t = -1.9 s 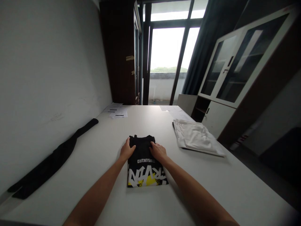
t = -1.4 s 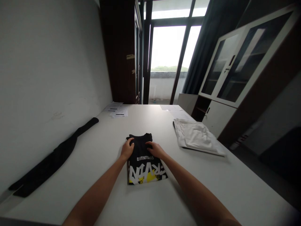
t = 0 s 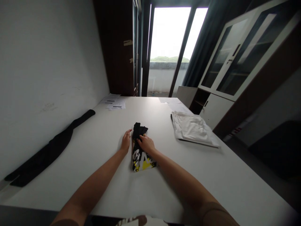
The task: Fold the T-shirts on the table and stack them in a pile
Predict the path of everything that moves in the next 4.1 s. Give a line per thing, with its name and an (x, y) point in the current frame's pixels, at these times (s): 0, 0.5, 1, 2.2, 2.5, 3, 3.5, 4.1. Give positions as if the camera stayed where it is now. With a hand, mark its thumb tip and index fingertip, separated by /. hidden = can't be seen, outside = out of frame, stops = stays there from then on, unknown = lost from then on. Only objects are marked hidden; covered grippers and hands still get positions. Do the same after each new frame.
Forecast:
black T-shirt with white and yellow graphic: (142, 149) (160, 126) (202, 126) (190, 124) (191, 125) (192, 127) stops
right hand: (139, 140)/(140, 139) (163, 119)/(162, 124) (199, 112)/(200, 113) (184, 121)/(187, 118) (189, 121)/(194, 120) (181, 129)/(186, 125) (185, 127)/(190, 123) (175, 120)/(178, 117)

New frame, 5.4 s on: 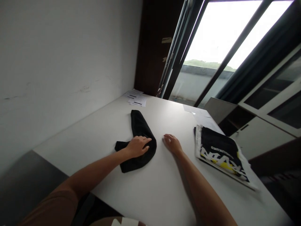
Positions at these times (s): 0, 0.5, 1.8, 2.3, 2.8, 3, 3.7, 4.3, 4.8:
black Nike T-shirt: (142, 143) (149, 155) (150, 169) (151, 163) (156, 166) (158, 168) (155, 172) (155, 171) (155, 166)
left hand: (148, 146)/(150, 139) (138, 141)/(136, 144) (132, 132)/(134, 131) (138, 137)/(140, 129) (145, 159)/(152, 152) (149, 169)/(151, 171) (141, 135)/(143, 131) (134, 126)/(136, 129) (126, 121)/(131, 121)
right hand: (166, 137)/(164, 136) (149, 143)/(152, 142) (144, 144)/(145, 143) (171, 130)/(171, 133) (164, 133)/(163, 134) (152, 140)/(156, 138) (152, 137)/(151, 141) (154, 134)/(153, 138) (153, 141)/(156, 134)

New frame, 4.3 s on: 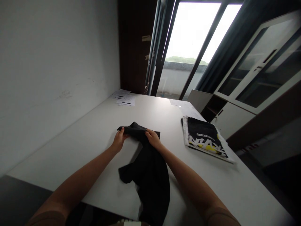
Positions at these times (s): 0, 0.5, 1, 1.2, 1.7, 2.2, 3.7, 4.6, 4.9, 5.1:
black Nike T-shirt: (150, 167) (149, 162) (144, 156) (139, 153) (141, 151) (139, 152) (136, 159) (138, 156) stops
left hand: (124, 127)/(127, 130) (115, 123)/(121, 122) (101, 122)/(105, 122) (93, 125)/(96, 124) (130, 138)/(131, 135) (125, 135)/(125, 132) (130, 156)/(135, 148) (123, 125)/(122, 120) (124, 125)/(123, 121) (118, 125)/(116, 120)
right hand: (145, 132)/(145, 136) (145, 138)/(147, 131) (163, 132)/(160, 130) (169, 131)/(167, 129) (143, 140)/(142, 136) (149, 169)/(142, 173) (169, 129)/(170, 129) (171, 186)/(174, 190) (162, 139)/(161, 136) (166, 131)/(167, 128)

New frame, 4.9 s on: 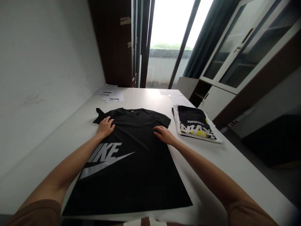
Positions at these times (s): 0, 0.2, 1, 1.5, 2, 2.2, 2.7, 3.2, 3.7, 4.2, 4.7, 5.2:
black Nike T-shirt: (133, 154) (133, 154) (132, 155) (133, 145) stops
left hand: (114, 124)/(113, 120) (107, 125)/(104, 120) (97, 122)/(96, 119) (116, 120)/(113, 116) (113, 114)/(108, 111) (110, 113)/(106, 111) (118, 114)/(117, 111) (126, 126)/(124, 120) (152, 158)/(156, 145) (172, 197)/(180, 178) (151, 150)/(154, 139) (117, 125)/(112, 120)
right hand: (155, 133)/(153, 130) (158, 124)/(160, 120) (154, 119)/(158, 117) (148, 118)/(150, 114) (150, 115)/(152, 111) (149, 115)/(152, 111) (150, 114)/(155, 111) (159, 119)/(160, 115) (163, 120)/(162, 118) (163, 122)/(162, 119) (159, 122)/(157, 118) (148, 129)/(148, 123)

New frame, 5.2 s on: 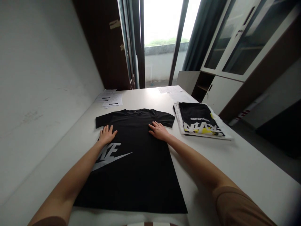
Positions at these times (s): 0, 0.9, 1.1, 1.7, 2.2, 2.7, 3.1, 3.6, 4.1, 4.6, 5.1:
left hand: (116, 131)/(112, 126) (141, 134)/(140, 126) (136, 132)/(133, 125) (117, 128)/(112, 124) (126, 136)/(122, 129) unknown
right hand: (149, 131)/(148, 125) (145, 132)/(146, 125) (145, 132)/(146, 125) (145, 131)/(147, 124) (129, 130)/(129, 124) (146, 120)/(148, 115) (138, 127)/(140, 120) (149, 129)/(151, 122) (141, 136)/(141, 129) (143, 134)/(144, 127) (140, 135)/(141, 127)

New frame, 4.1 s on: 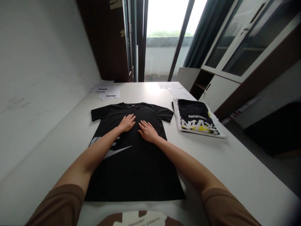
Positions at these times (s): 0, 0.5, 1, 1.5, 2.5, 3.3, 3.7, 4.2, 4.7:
left hand: (135, 122)/(135, 117) (115, 114)/(110, 111) (127, 144)/(129, 132) (129, 150)/(131, 136) (126, 127)/(124, 119) (117, 127)/(115, 120) (122, 130)/(122, 122) (127, 144)/(129, 131) (124, 156)/(127, 141)
right hand: (139, 130)/(139, 123) (141, 129)/(142, 122) (138, 130)/(139, 122) (131, 118)/(130, 112) (143, 128)/(142, 119) (145, 126)/(145, 118) (142, 128)/(142, 120) (139, 137)/(137, 128) (138, 152)/(135, 139)

